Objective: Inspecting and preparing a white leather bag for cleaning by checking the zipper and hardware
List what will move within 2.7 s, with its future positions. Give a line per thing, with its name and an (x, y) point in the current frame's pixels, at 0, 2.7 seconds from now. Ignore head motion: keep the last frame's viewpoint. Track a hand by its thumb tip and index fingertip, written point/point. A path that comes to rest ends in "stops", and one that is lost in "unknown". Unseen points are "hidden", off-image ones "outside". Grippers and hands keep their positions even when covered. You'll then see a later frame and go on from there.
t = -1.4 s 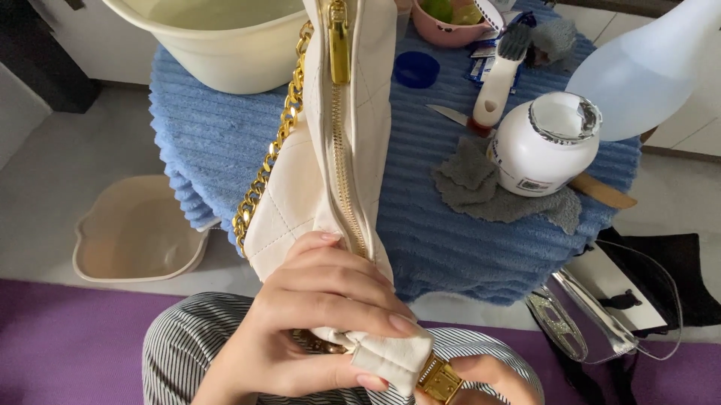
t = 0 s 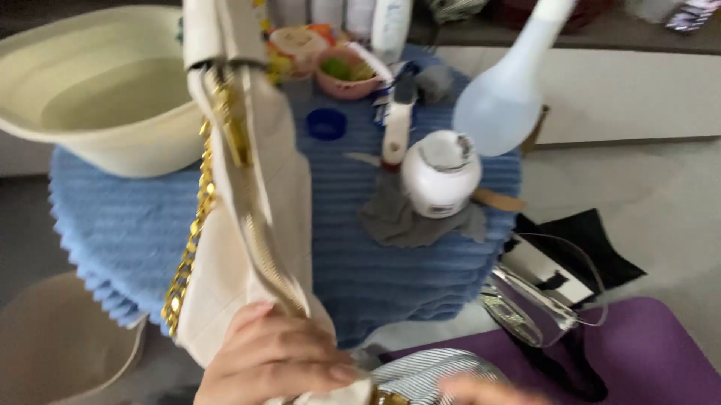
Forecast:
white leather bag with gold chain: (250, 214) (281, 236)
left hand: (328, 395)/(344, 386) outside/(382, 383)

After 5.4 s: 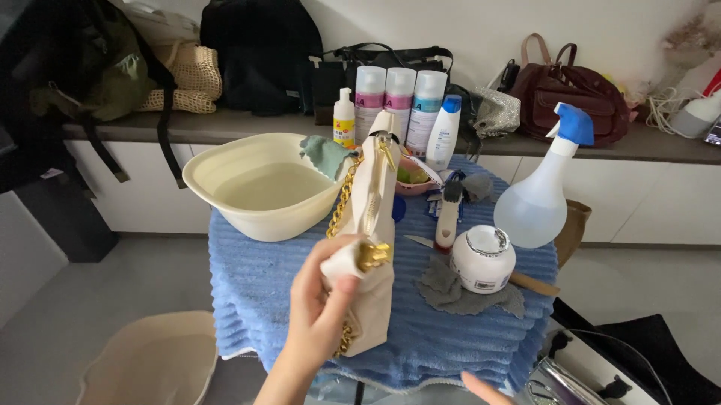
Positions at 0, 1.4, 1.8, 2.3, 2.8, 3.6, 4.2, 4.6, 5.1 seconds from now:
left hand: (356, 277)/(359, 243) (374, 310)/(353, 273) (382, 314)/(370, 277) (382, 315)/(375, 276) (383, 315)/(374, 278) (381, 313)/(370, 278) (375, 319)/(363, 278) (375, 310)/(364, 269) (378, 315)/(366, 277)
right hand: (462, 369)/(458, 350) (459, 397)/outside (400, 396)/(418, 344) (398, 402)/(421, 346) (395, 404)/(419, 350) outside/(409, 355) (381, 383)/(405, 346) (381, 392)/(411, 361) (385, 370)/(406, 329)

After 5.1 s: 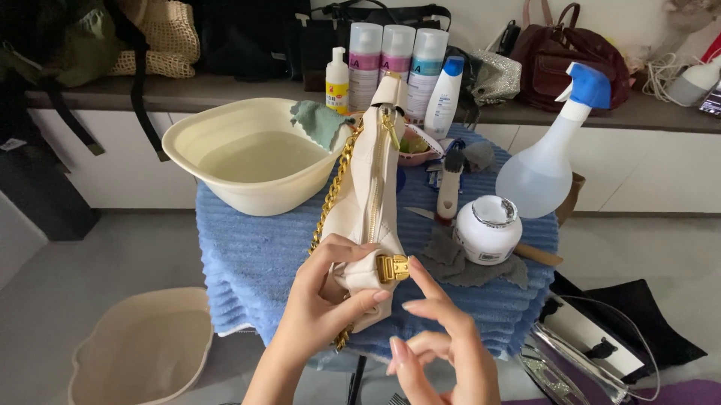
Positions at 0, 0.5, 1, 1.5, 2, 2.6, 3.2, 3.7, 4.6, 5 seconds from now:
right hand: (393, 354)/(416, 313) (378, 363)/(399, 322) (368, 367)/(391, 337) (389, 371)/(413, 317) (413, 314)/(445, 299) (415, 307)/(466, 302) (415, 307)/(453, 283) (420, 315)/(456, 285) (415, 311)/(451, 303) (415, 311)/(460, 283)

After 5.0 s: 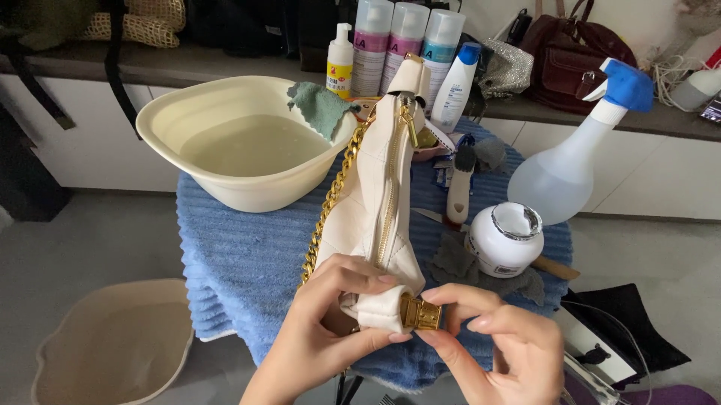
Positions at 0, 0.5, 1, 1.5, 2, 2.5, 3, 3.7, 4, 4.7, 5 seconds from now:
left hand: (403, 339)/(388, 292) (401, 340)/(388, 293) (402, 338)/(389, 293) (401, 340)/(389, 291) (400, 341)/(385, 296) (396, 345)/(384, 317) (392, 346)/(372, 342) (394, 348)/(382, 316) (396, 354)/(391, 302) (400, 354)/(398, 303) (397, 351)/(396, 305)
right hand: (431, 343)/(493, 319) (433, 343)/(502, 321) (437, 338)/(510, 336) (439, 342)/(522, 331) (434, 338)/(505, 331) (439, 361)/(513, 342) (433, 365)/(501, 357) (426, 364)/(446, 340) (434, 372)/(460, 346) (425, 377)/(425, 342) outside/(404, 371)

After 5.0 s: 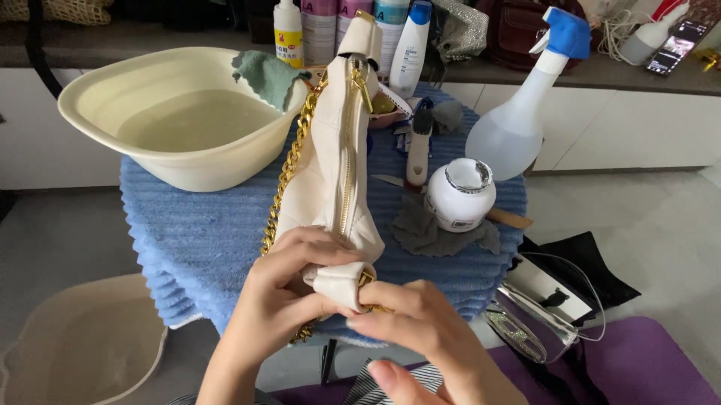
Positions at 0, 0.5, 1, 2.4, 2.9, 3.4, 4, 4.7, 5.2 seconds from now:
white leather bag with gold chain: (331, 169) (330, 174) (325, 177) (328, 177) (324, 179) (323, 182) (325, 184) (323, 183) (319, 183)
left hand: (357, 308)/(354, 264) (360, 309)/(354, 261) (353, 303)/(343, 257) (360, 307)/(348, 262) (359, 310)/(348, 262) (367, 310)/(354, 263) (368, 312)/(359, 263) (352, 294)/(363, 261) (328, 260)/(343, 279)
right hand: (373, 370)/(359, 322) (388, 346)/(390, 309) (460, 211)/(498, 187) (454, 195)/(471, 179) (504, 227)/(537, 201) (395, 338)/(414, 324) (402, 351)/(399, 332) (393, 317)/(413, 300) (394, 274)/(420, 296)

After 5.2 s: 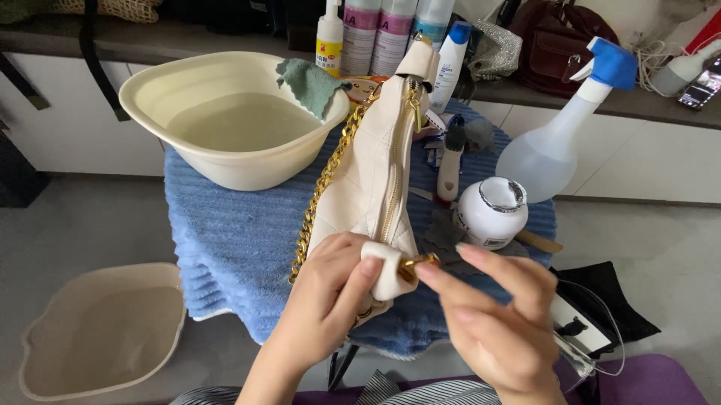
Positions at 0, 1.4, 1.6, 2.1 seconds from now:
left hand: (376, 261)/(386, 281) (373, 242)/(377, 280) stops
right hand: (434, 281)/(465, 303) (421, 367)/(399, 295) (419, 365)/(411, 302) (406, 380)/(409, 307)

